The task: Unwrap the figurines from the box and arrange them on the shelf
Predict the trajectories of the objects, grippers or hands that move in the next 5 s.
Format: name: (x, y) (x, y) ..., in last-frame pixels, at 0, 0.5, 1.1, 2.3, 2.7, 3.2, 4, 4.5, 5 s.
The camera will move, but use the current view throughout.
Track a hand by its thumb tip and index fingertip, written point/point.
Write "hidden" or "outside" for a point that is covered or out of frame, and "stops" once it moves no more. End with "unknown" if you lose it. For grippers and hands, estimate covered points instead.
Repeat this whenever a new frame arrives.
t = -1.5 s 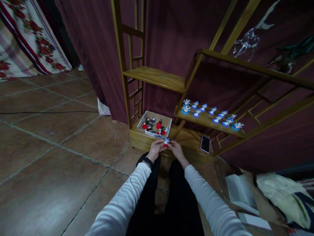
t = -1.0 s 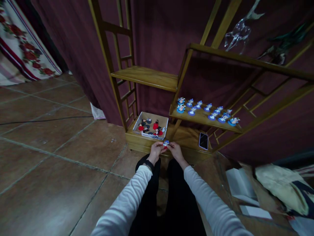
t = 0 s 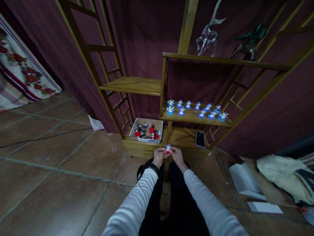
blue and white figurine on a red base: (168, 149) (167, 148) (166, 147) (166, 147) (167, 148) (168, 149) (169, 143) (168, 141) (173, 139)
left hand: (168, 150)/(165, 149) (166, 149)/(166, 148) (165, 147)/(165, 147) (166, 148)/(165, 147) (166, 148)/(164, 147) (167, 149)/(166, 148) (167, 146)/(165, 141) (166, 142)/(165, 141) (169, 140)/(169, 141)
right hand: (169, 150)/(168, 149) (169, 150)/(168, 151) (169, 148)/(169, 149) (169, 148)/(169, 150) (168, 149)/(167, 148) (170, 150)/(169, 144) (170, 147)/(171, 141) (169, 142)/(169, 137) (175, 139)/(172, 134)

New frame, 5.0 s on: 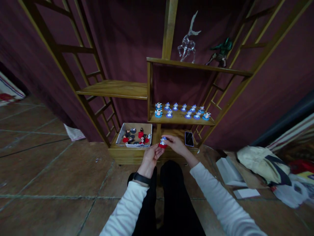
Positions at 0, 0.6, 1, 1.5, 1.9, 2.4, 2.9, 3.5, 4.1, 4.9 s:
blue and white figurine on a red base: (163, 142) (161, 146) (158, 151) (159, 152) (160, 151) (161, 152) (178, 121) (179, 114) stops
left hand: (159, 144)/(160, 144) (159, 150)/(158, 146) (158, 157)/(158, 152) (160, 157)/(159, 152) (160, 157)/(160, 152) (162, 158)/(160, 152) (160, 156)/(159, 151) (159, 154)/(159, 151) stops
right hand: (165, 142)/(162, 137) (161, 152)/(159, 145) (158, 157)/(157, 152) (160, 156)/(159, 152) (161, 155)/(159, 151) (161, 154)/(160, 147) (178, 122)/(177, 116) (179, 115)/(176, 112) stops

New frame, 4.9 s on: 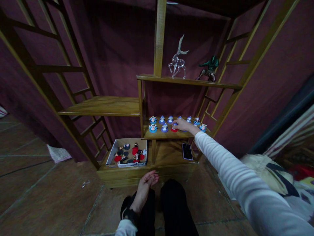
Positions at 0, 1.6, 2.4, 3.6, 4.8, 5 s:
small white patterned figurine: (144, 152) (144, 152) (144, 152) (138, 151) (139, 157) (139, 156)
left hand: (154, 176)/(155, 172) (107, 153)/(104, 151) (102, 153)/(98, 150) (107, 149)/(104, 146) (115, 149)/(115, 147) (117, 154)/(118, 152)

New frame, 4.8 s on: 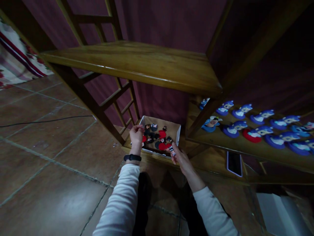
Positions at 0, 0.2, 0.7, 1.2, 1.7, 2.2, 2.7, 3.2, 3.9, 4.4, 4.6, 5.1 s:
small white patterned figurine: (172, 152) (172, 150) (171, 150) (170, 149) (167, 146) (170, 144) (170, 143) (170, 144) (167, 141) hidden hidden hidden
dark round figurine base: hidden hidden hidden hidden hidden (153, 129) (144, 140) (136, 137) (130, 135) (134, 131) (135, 130) (145, 131)
left hand: (142, 129)/(143, 126) (144, 134)/(145, 132) (153, 139)/(153, 136) (145, 133)/(146, 130) (148, 132)/(148, 129) (152, 131)/(149, 128) (143, 134)/(147, 132) (137, 133)/(136, 130) (130, 132)/(128, 128) (133, 130)/(133, 125) (134, 129)/(135, 124) (143, 129)/(144, 126)
right hand: (174, 143)/(168, 150) (173, 144)/(167, 150) (172, 144)/(167, 149) (171, 145)/(167, 148) (169, 146)/(168, 145) (172, 145)/(170, 143) (172, 146)/(171, 141) (170, 145)/(170, 141) (176, 142)/(173, 136) (162, 140)/(162, 139) stops

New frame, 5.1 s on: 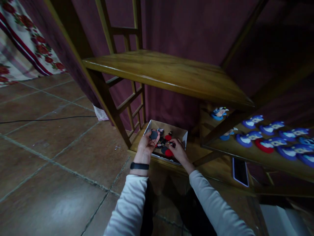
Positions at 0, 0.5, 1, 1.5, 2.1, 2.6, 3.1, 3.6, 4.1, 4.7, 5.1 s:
dark round figurine base: (154, 135) (169, 143) (173, 143) (173, 146) (172, 150) (170, 152) (171, 150) (169, 148) (169, 149) (176, 163) (194, 205)
black-haired figurine in dark clothes: (171, 144) (180, 147) (180, 145) (178, 146) (177, 148) (173, 150) (173, 146) (171, 145) (170, 146) (178, 158) (197, 203)
left hand: (152, 133)/(154, 130) (167, 141)/(168, 141) (173, 142)/(173, 141) (175, 143)/(174, 143) (174, 146)/(174, 148) (172, 150)/(172, 148) (171, 149)/(171, 144) (172, 146)/(171, 143) (171, 148)/(170, 144) (175, 161)/(173, 156) (198, 206)/(191, 194)
right hand: (170, 145)/(170, 142) (177, 148)/(176, 144) (178, 147)/(177, 142) (177, 147)/(175, 143) (176, 149)/(173, 147) (174, 152)/(170, 148) (174, 146)/(175, 142) (174, 145)/(173, 145) (173, 146)/(172, 147) (181, 162)/(178, 160) (201, 206)/(195, 200)

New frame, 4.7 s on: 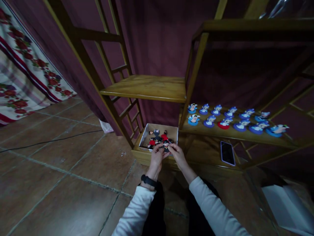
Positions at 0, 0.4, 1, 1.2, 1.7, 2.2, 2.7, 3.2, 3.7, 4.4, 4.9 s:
dark round figurine base: (166, 149) (175, 169) (190, 194) (192, 192) (187, 184) (184, 181) (183, 180) (179, 184) (175, 179) stops
black-haired figurine in dark clothes: (166, 145) (175, 165) (190, 186) (192, 185) (187, 177) (184, 174) (184, 175) (179, 179) (175, 171) (176, 172) (181, 174)
left hand: (165, 148)/(163, 145) (176, 168)/(174, 164) (192, 192)/(188, 188) (194, 190)/(190, 186) (188, 184)/(185, 177) (185, 180)/(182, 175) (184, 182)/(181, 178) (181, 187)/(176, 183) (176, 179)/(171, 170) (176, 183)/(172, 167) (180, 187)/(175, 168)
right hand: (169, 147)/(167, 147) (178, 167)/(176, 167) (194, 194)/(193, 193) (196, 192)/(194, 190) (191, 183)/(188, 180) (186, 180)/(185, 178) (185, 181)/(184, 179) (181, 183)/(180, 184) (180, 180)/(179, 169) (179, 183)/(178, 170) (181, 183)/(179, 174)

